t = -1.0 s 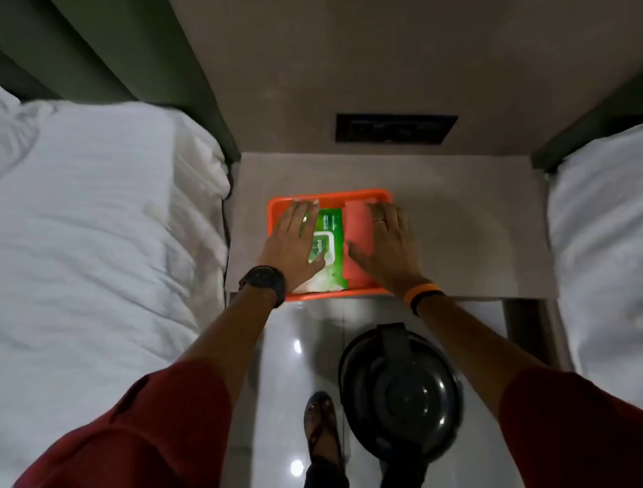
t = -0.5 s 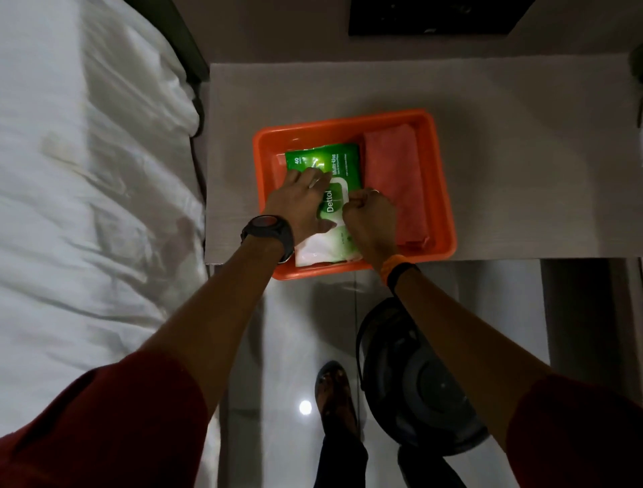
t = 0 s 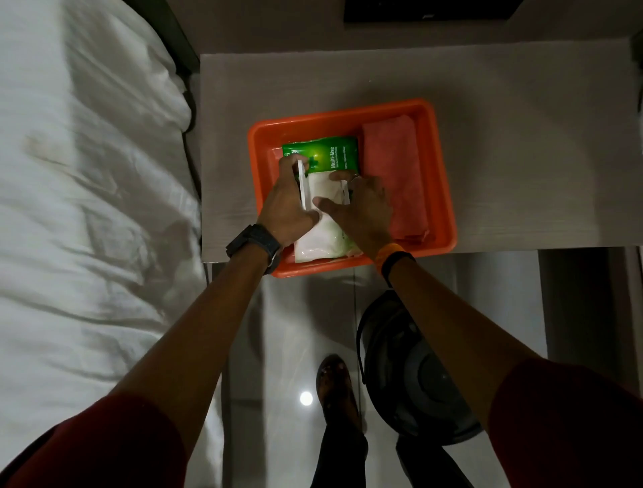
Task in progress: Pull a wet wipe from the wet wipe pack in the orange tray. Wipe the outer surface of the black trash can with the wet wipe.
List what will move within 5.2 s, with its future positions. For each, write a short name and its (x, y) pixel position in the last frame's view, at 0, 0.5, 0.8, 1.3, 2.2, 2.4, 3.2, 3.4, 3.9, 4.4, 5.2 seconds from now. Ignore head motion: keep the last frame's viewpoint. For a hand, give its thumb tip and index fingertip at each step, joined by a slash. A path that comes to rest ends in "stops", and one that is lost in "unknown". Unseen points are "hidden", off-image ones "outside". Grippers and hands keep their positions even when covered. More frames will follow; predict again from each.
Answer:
white wet wipe: hidden (402, 200) (432, 250) (534, 329) (562, 373) (556, 360) (538, 360) (534, 360) (532, 370) (463, 345) (461, 376)
black pedal trash can: (424, 370) (424, 370) (424, 370) (424, 370) (424, 370) (424, 370) (424, 370) (424, 370) (421, 364) (423, 384) (424, 400)
left hand: (319, 215)/(303, 162) (329, 222)/(335, 195) (348, 228)/(355, 204) (518, 345)/(521, 320) (546, 377)/(552, 366) (534, 362)/(549, 360) (521, 347)/(521, 344) (506, 340)/(506, 330) (503, 412)/(493, 382) (440, 441)/(443, 423) (446, 451)/(448, 433)
right hand: (318, 203)/(332, 184) (421, 197)/(421, 196) (447, 248)/(444, 233) (565, 321)/(543, 314) (562, 377)/(542, 361) (565, 377)/(547, 358) (557, 367)/(537, 353) (540, 368)/(537, 361) (532, 383)/(527, 368) (462, 355)/(456, 334) (462, 394)/(453, 367)

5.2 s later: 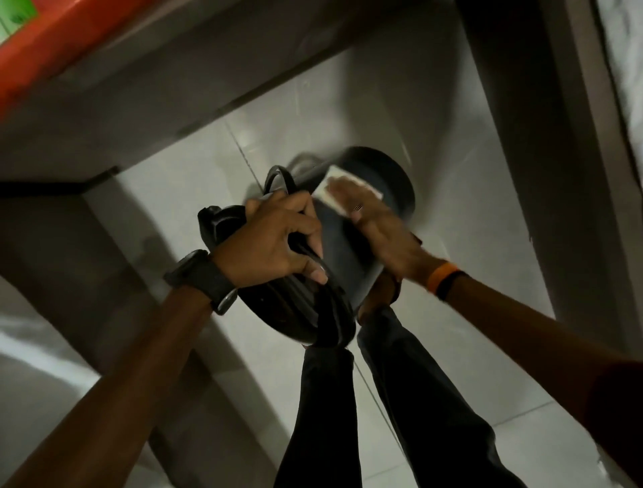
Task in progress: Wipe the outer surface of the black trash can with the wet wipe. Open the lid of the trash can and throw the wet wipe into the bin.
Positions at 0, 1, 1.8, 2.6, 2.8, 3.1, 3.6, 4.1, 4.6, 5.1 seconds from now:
white wet wipe: (345, 190) (374, 178) (392, 149) (325, 188) (382, 144) (390, 194) (367, 275) (449, 158) (434, 191) (417, 258)
black pedal trash can: (313, 241) (324, 255) (334, 215) (311, 217) (310, 215) (316, 214) (328, 187) (351, 230) (326, 230) (284, 232)
left hand: (329, 283)/(321, 261) (379, 224)/(365, 224) (370, 222)/(353, 221) (273, 140)/(257, 166) (290, 135)/(276, 164) (328, 138)/(308, 163) (335, 279)/(317, 213) (304, 296)/(349, 280) (249, 264)/(317, 272) (190, 303)/(220, 244)
right hand: (351, 212)/(333, 184) (384, 171)/(373, 175) (398, 164)/(396, 152) (336, 237)/(315, 201) (389, 162)/(386, 146) (383, 203)/(379, 197) (367, 269)/(373, 259) (439, 177)/(434, 170) (414, 197)/(404, 192) (430, 256)/(415, 249)

